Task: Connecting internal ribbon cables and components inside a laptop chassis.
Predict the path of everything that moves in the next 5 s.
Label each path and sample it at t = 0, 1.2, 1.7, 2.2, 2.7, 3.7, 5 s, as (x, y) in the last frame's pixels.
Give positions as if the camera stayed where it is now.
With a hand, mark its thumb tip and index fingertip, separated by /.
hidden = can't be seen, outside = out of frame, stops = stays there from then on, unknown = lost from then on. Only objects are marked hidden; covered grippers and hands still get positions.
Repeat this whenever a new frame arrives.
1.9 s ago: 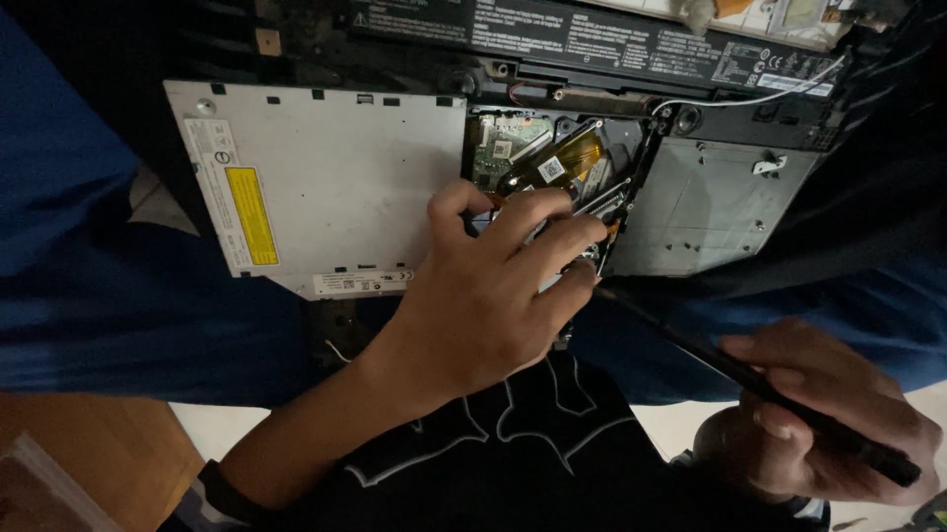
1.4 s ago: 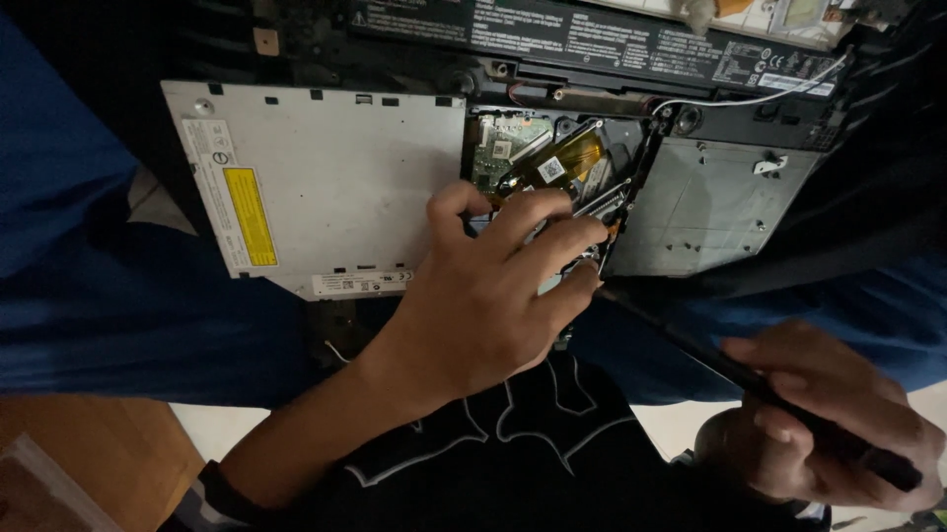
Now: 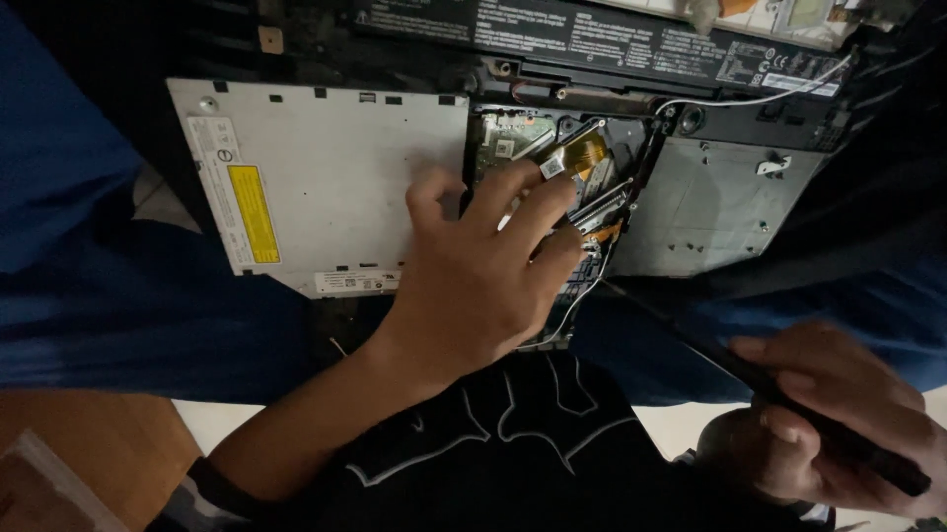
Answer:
black screwdriver: (765, 384) (693, 349) (691, 344) (690, 342) (688, 344) (683, 349) (704, 327)
left hand: (566, 234)/(558, 242) (561, 248)/(552, 245) (564, 244)/(553, 247) (562, 249)/(557, 242) (552, 250)/(553, 247) (559, 248)/(554, 241) (563, 268)/(547, 274)
right hand: (774, 410)/(813, 386) (675, 354)/(723, 349) (671, 348)/(721, 340) (668, 347)/(719, 335) (667, 347)/(716, 336) (664, 353)/(706, 349) (702, 366)/(709, 343)

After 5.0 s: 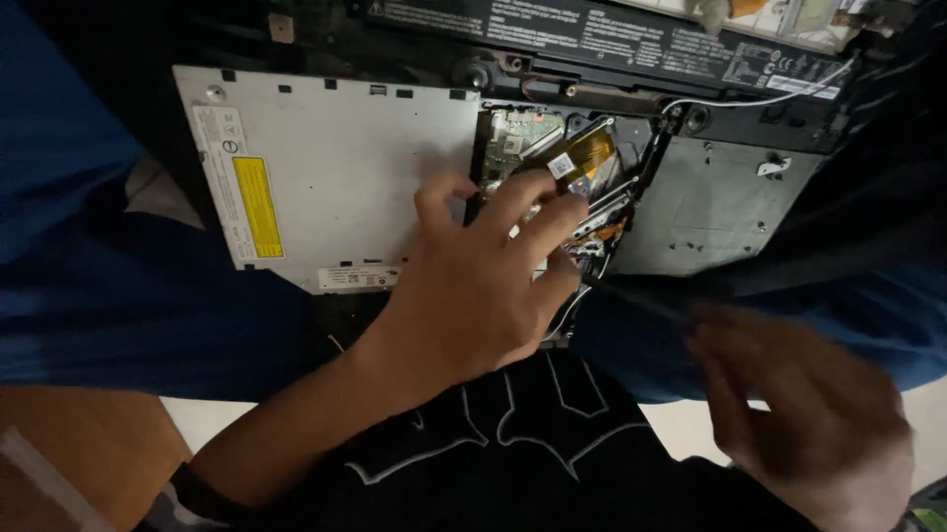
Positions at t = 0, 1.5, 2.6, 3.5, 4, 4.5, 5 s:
black screwdriver: (703, 325) (751, 365) stops
left hand: (564, 267)/(549, 273) (607, 299)/(570, 321) (607, 278)/(595, 286) (605, 273)/(585, 293) (608, 280)/(600, 274) (607, 275)/(587, 288) (608, 276)/(586, 291)
right hand: (701, 364)/(708, 341) (771, 400)/(745, 361) (743, 403)/(740, 375) (755, 411)/(729, 369) (759, 393)/(733, 363) stops

